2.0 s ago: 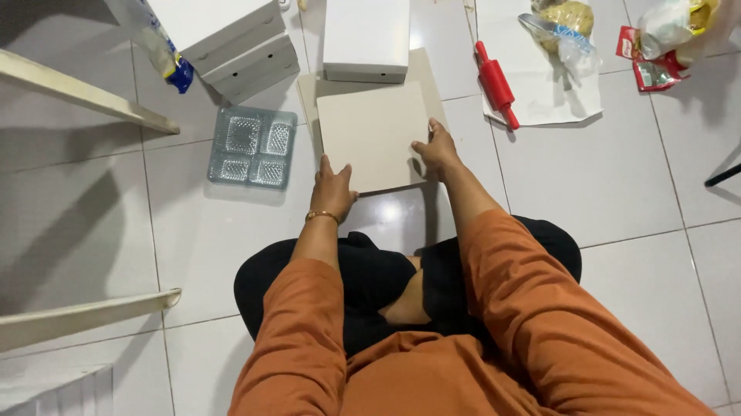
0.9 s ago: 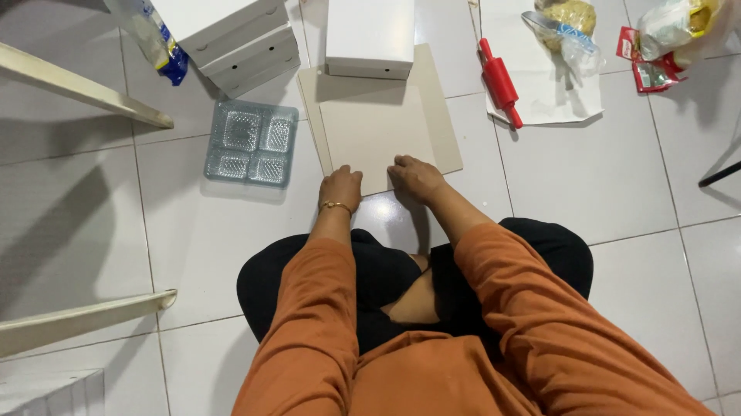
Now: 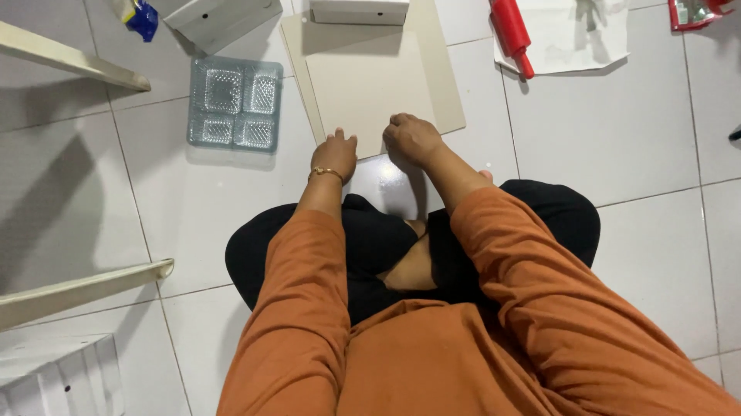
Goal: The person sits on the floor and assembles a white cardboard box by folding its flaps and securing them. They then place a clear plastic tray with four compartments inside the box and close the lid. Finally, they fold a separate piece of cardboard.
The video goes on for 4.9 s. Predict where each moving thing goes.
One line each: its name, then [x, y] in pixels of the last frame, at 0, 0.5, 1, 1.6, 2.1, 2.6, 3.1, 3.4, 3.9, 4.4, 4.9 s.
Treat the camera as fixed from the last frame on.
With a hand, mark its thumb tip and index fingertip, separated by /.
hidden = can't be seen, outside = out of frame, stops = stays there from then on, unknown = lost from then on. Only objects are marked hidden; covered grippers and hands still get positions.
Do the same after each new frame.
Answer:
left hand: [353, 156]/[354, 140] [357, 163]/[349, 150] [352, 156]/[349, 151] [353, 162]/[349, 154] [350, 152]/[350, 156] [353, 150]/[356, 152] [359, 144]/[355, 144] [355, 142]/[345, 140] [349, 147]/[337, 139] stops
right hand: [390, 148]/[391, 137] [388, 146]/[392, 137] [389, 144]/[392, 139] [392, 144]/[391, 140] [386, 159]/[387, 138] [386, 141]/[388, 137] [387, 137]/[390, 138] [385, 133]/[401, 129] [401, 130]/[417, 116] [355, 145]/[373, 104] [393, 133]/[427, 81]

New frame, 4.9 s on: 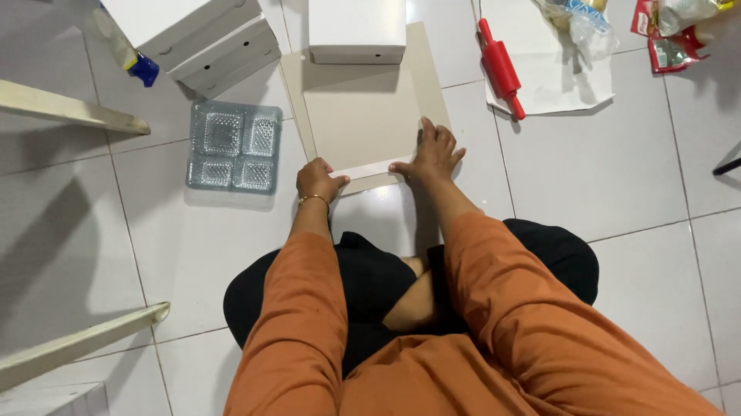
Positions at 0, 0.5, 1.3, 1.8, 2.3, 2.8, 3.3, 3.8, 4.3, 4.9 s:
beige cardboard sheet with white underside: [362, 129] [368, 128] [382, 100] [402, 113] [371, 111] [356, 135] [352, 139] [352, 137] [354, 137] [344, 134]
left hand: [346, 183]/[332, 176] [336, 183]/[330, 177] [341, 161]/[321, 146] [360, 148]/[363, 133] [334, 151]/[327, 132] [348, 182]/[352, 186] [347, 185]/[341, 184] [347, 182]/[332, 177] [338, 187]/[322, 179] [367, 188]/[360, 150]
right hand: [392, 168]/[425, 119] [420, 157]/[440, 120] [419, 138]/[425, 139] [382, 220]/[414, 192] [404, 138]/[416, 148] [392, 176]/[387, 172] [387, 169]/[390, 169] [357, 179]/[390, 158] [390, 172]/[417, 149] [387, 158]/[398, 157]

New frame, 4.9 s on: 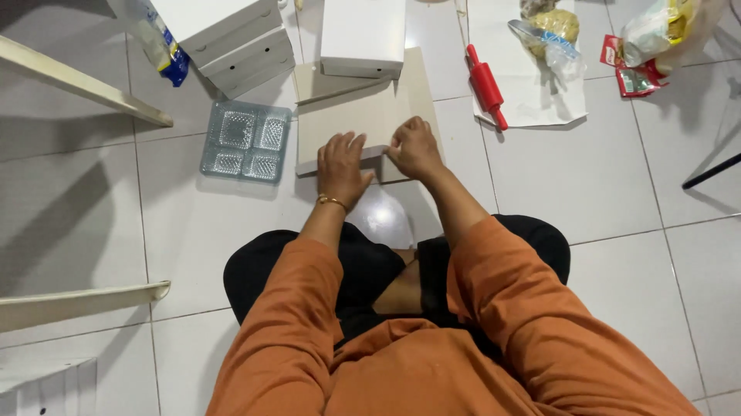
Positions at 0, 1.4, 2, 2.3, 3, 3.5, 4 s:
beige cardboard sheet with white underside: [350, 125] [360, 122] [360, 117] [362, 119] [360, 118] [361, 114] [353, 111]
left hand: [369, 176]/[364, 139] [344, 171]/[347, 173] [350, 161]/[341, 157] [360, 163]/[359, 164] [341, 178]/[343, 167] [346, 175]/[337, 162] [391, 122]/[367, 118]
right hand: [387, 149]/[398, 148] [384, 171]/[387, 165] [384, 156]/[392, 151] [371, 168]/[372, 166] [379, 180]/[386, 157] [387, 160]/[391, 147] [394, 147]/[396, 150]

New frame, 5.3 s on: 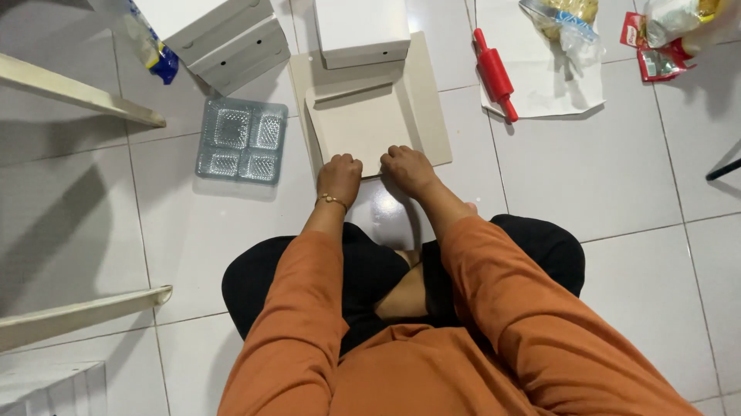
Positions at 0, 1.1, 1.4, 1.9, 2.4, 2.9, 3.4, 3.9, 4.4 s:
left hand: [351, 170]/[353, 175] [353, 166]/[347, 164] [353, 164]/[342, 162] [347, 169]/[337, 163] [348, 171]/[335, 166] [347, 172]/[331, 168] [348, 173]/[332, 173] [348, 171]/[331, 171] [341, 167]/[326, 166]
right hand: [389, 168]/[389, 167] [385, 155]/[394, 152] [385, 154]/[397, 148] [354, 179]/[354, 165] [355, 197]/[359, 164] [377, 189]/[387, 153] [373, 184]/[387, 152] [373, 180]/[387, 153] [410, 147]/[421, 139]

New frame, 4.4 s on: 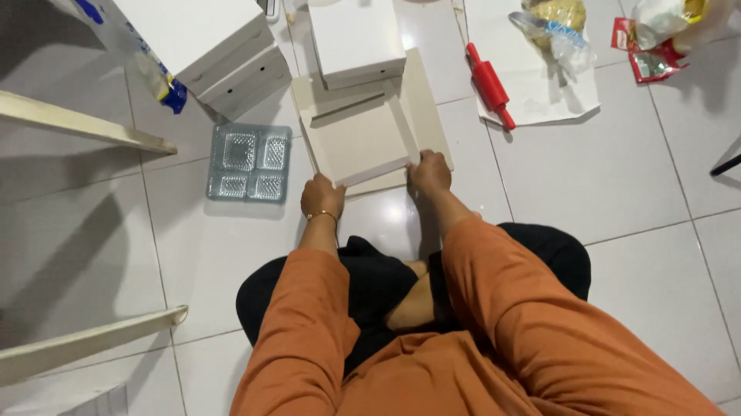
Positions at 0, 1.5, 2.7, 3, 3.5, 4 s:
beige cardboard sheet with white underside: [360, 138] [349, 160] [393, 150] [390, 140] [373, 125] [373, 113]
left hand: [345, 188]/[330, 187] [370, 150]/[366, 142] [367, 162]/[376, 152] [366, 158]/[365, 139] [315, 146]/[311, 145] [381, 127]/[371, 106]
right hand: [410, 164]/[421, 156] [371, 145]/[368, 139] [407, 119]/[411, 94] [393, 130]/[391, 128] [433, 110]/[451, 64] [395, 120]/[395, 121]

